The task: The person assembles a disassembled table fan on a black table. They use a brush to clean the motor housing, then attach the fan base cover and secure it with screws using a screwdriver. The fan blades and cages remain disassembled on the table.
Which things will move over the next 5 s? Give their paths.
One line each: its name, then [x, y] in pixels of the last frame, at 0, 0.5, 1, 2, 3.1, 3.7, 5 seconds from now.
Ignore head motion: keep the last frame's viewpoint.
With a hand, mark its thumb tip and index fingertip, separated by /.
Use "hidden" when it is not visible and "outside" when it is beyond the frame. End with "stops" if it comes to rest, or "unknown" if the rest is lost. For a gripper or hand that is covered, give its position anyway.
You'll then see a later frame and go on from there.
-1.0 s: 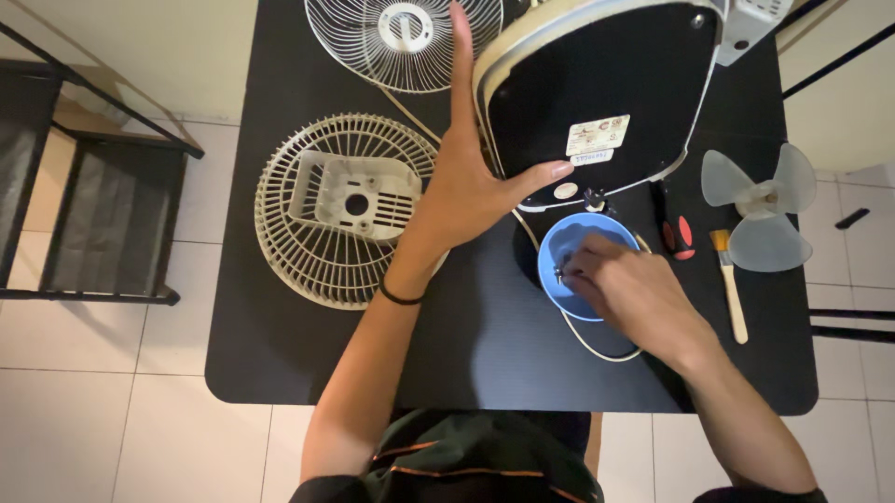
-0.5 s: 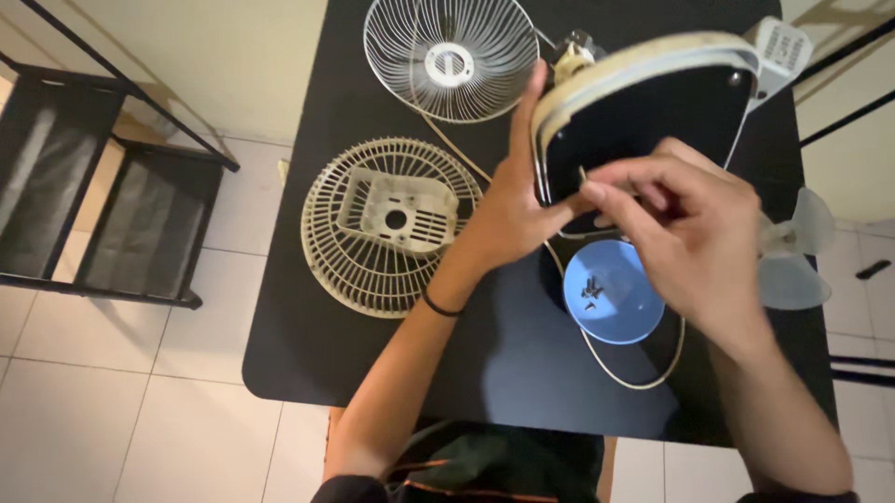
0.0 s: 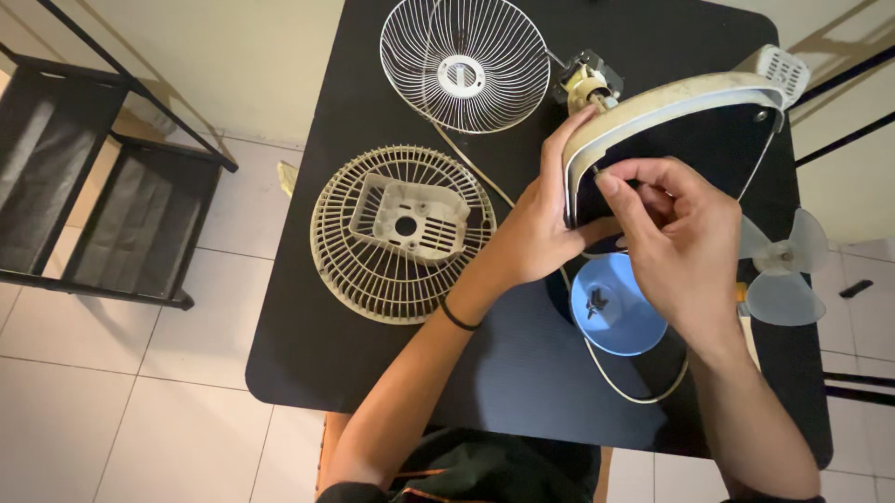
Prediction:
fan base with black bottom cover: [668, 151] [677, 148] [676, 151] [683, 157] [681, 160] [660, 167] [671, 167]
screwdriver with red and black handle: [704, 273] [704, 273] [704, 273] [704, 273] [704, 273] [704, 273] [685, 345]
right hand: [610, 183]/[610, 176] [611, 178]/[612, 173] [610, 188]/[619, 174] [600, 194]/[616, 175] [622, 208]/[646, 191] [679, 279]/[704, 275] [689, 397]/[733, 367]

